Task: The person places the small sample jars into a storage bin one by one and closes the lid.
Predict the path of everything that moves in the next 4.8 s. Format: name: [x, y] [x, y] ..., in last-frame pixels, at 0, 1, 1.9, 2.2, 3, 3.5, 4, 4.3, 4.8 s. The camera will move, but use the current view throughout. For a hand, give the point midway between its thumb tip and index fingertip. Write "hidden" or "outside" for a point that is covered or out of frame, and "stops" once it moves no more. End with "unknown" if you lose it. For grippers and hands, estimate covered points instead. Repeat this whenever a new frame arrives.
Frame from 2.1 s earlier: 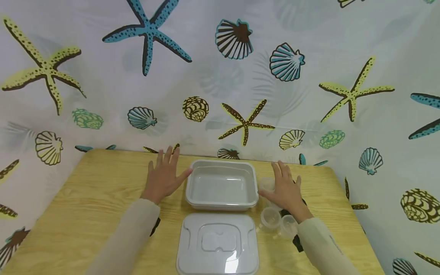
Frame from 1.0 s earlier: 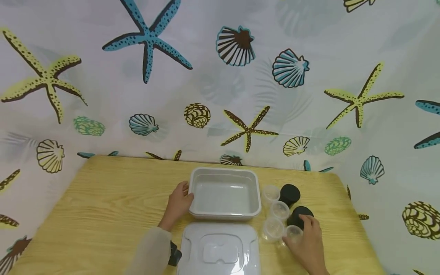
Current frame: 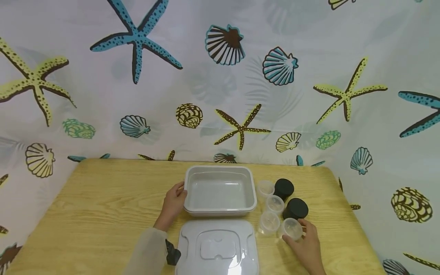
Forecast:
small clear plastic jar: [291, 229] [294, 228] [293, 219] [293, 216] [285, 205] [277, 198] [271, 195] [265, 192] [254, 191]
right hand: [273, 219] [274, 216] [273, 209] [272, 206] [265, 195] [259, 190] [253, 187] [246, 184] [238, 183]

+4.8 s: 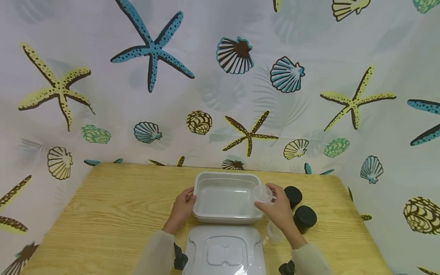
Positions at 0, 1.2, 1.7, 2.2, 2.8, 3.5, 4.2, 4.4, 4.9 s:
small clear plastic jar: [262, 195] [240, 188] [229, 187] [219, 187] [213, 187] [209, 189] stops
right hand: [246, 188] [225, 181] [215, 182] [205, 181] [200, 181] [197, 183] [202, 182] [204, 182] [211, 180]

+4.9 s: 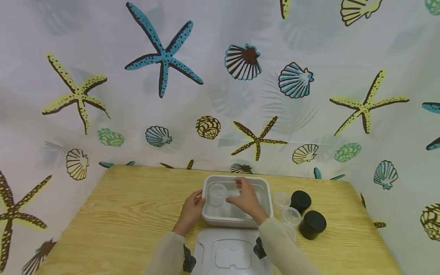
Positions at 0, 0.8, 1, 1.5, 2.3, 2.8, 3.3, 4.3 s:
small clear plastic jar: [289, 233] [289, 233] [289, 233] [289, 233] [289, 233] [289, 233] [289, 233] [286, 243]
right hand: [218, 184] [231, 187] [234, 188] [239, 189] [253, 198] [261, 205] [267, 210] [268, 221]

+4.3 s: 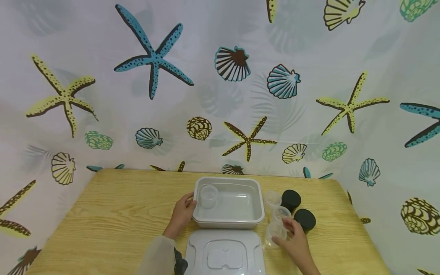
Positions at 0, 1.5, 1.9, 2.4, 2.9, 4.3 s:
small clear plastic jar: [276, 234] [275, 233] [274, 235] [274, 233] [275, 225] [276, 217]
right hand: [260, 218] [257, 224] [257, 226] [257, 224] [258, 217] [258, 209]

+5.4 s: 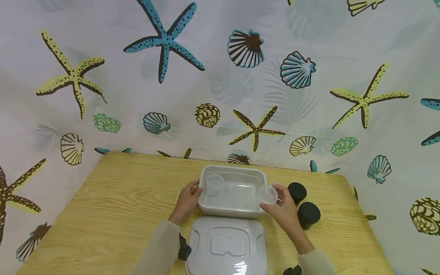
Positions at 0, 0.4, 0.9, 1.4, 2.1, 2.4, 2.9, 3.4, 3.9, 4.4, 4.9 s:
small clear plastic jar: [267, 196] [258, 194] [246, 193] [232, 192] [224, 192] [221, 193] [216, 193] [214, 195] stops
right hand: [250, 189] [242, 187] [230, 186] [218, 186] [211, 187] [208, 187] [203, 188] [201, 188] [200, 189] [200, 190] [203, 187]

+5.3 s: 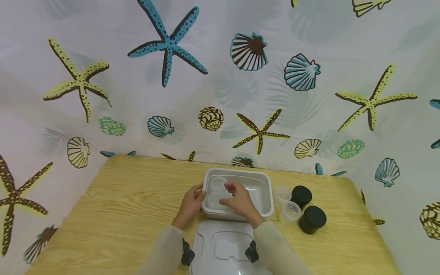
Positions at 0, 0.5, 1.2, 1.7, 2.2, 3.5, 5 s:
right hand: [211, 187] [217, 185] [227, 184] [236, 186] [243, 190] [259, 197] [290, 222]

